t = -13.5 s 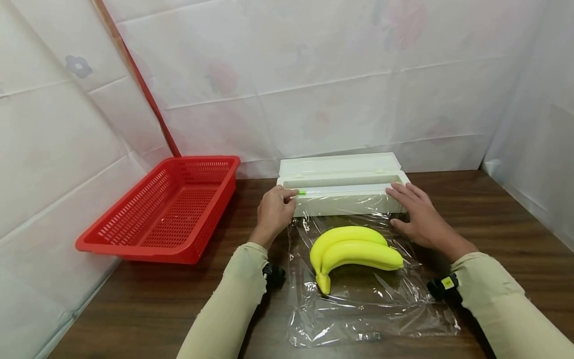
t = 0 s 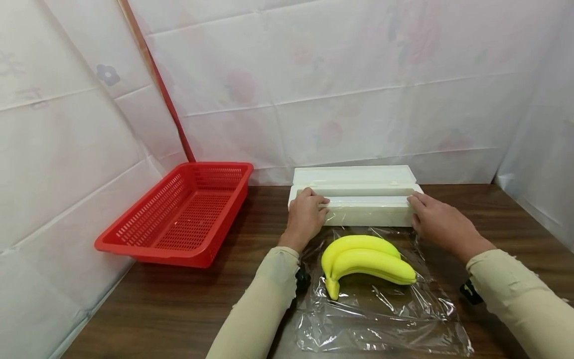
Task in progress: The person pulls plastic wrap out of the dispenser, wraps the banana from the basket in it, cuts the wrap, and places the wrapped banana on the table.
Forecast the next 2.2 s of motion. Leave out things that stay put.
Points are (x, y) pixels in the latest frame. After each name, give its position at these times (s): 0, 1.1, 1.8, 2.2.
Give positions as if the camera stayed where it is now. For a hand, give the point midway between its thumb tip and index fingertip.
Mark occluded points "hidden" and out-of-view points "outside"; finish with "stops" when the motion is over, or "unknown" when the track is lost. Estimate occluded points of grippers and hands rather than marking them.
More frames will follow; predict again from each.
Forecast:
right hand: (406, 209) (412, 202) (413, 199) (418, 199)

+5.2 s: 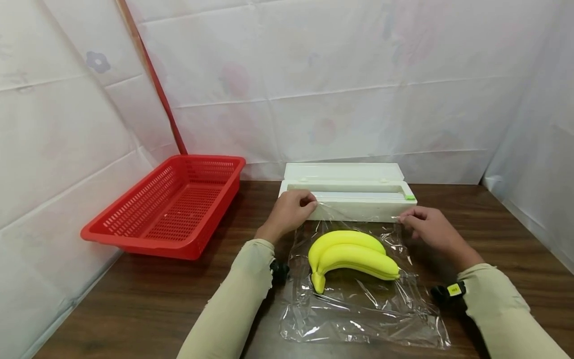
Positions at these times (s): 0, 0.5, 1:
right hand: (394, 219) (403, 206) (394, 206)

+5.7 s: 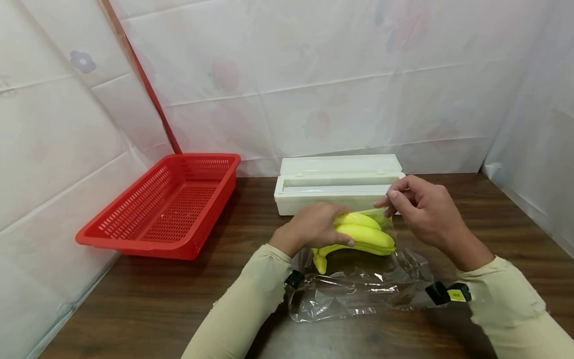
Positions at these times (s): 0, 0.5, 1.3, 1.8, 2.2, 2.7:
right hand: (382, 198) (379, 203) (371, 220) (391, 216) (380, 236) (360, 261)

